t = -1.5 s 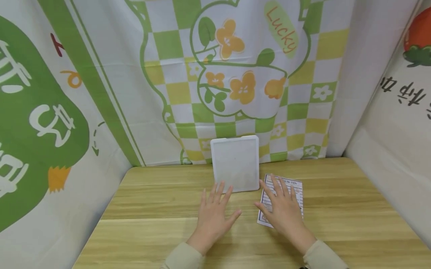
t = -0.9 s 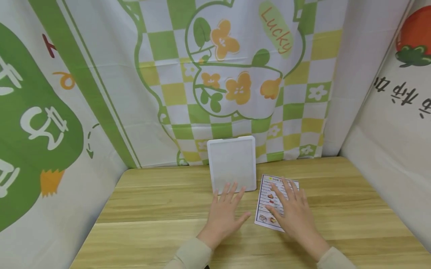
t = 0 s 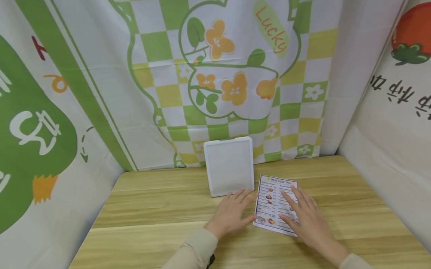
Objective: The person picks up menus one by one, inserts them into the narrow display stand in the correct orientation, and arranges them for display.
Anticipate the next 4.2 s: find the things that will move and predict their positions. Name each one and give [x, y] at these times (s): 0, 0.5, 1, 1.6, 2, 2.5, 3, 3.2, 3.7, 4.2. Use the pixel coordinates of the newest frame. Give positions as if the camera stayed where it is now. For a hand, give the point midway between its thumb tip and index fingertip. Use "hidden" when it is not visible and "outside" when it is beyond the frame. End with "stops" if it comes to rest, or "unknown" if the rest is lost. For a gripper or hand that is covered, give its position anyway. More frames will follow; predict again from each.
printed dim sum menu sheet: [277, 204] [277, 204] [277, 203] [277, 202] [277, 201] [278, 202] [279, 202] [281, 200] [281, 200] [283, 196]
left hand: [250, 203] [253, 205] [257, 209] [258, 210] [258, 210] [258, 210] [258, 207] [256, 203] [257, 199] [256, 191]
right hand: [274, 202] [277, 208] [279, 215] [281, 217] [283, 210] [285, 205] [288, 202] [288, 202] [290, 200] [294, 197]

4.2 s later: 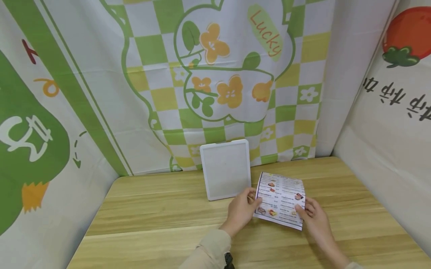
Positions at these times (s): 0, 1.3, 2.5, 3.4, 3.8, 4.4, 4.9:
printed dim sum menu sheet: [280, 198] [265, 182] [236, 150] [224, 127] [220, 120] [216, 109] [215, 108]
left hand: [253, 193] [236, 185] [208, 166] [199, 145] [196, 138] [195, 130] [194, 128]
right hand: [292, 199] [280, 185] [252, 156] [241, 133] [238, 126] [235, 116] [233, 113]

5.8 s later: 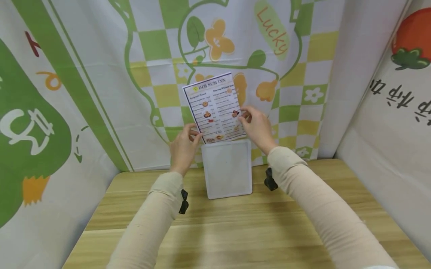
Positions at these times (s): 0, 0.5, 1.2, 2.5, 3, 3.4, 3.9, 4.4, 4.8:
printed dim sum menu sheet: [215, 110] [214, 112] [217, 117] [225, 128] [225, 134] [224, 137] [225, 144] [226, 152] [227, 157]
right hand: [233, 114] [231, 116] [232, 122] [236, 126] [237, 129] [236, 125] [237, 131] stops

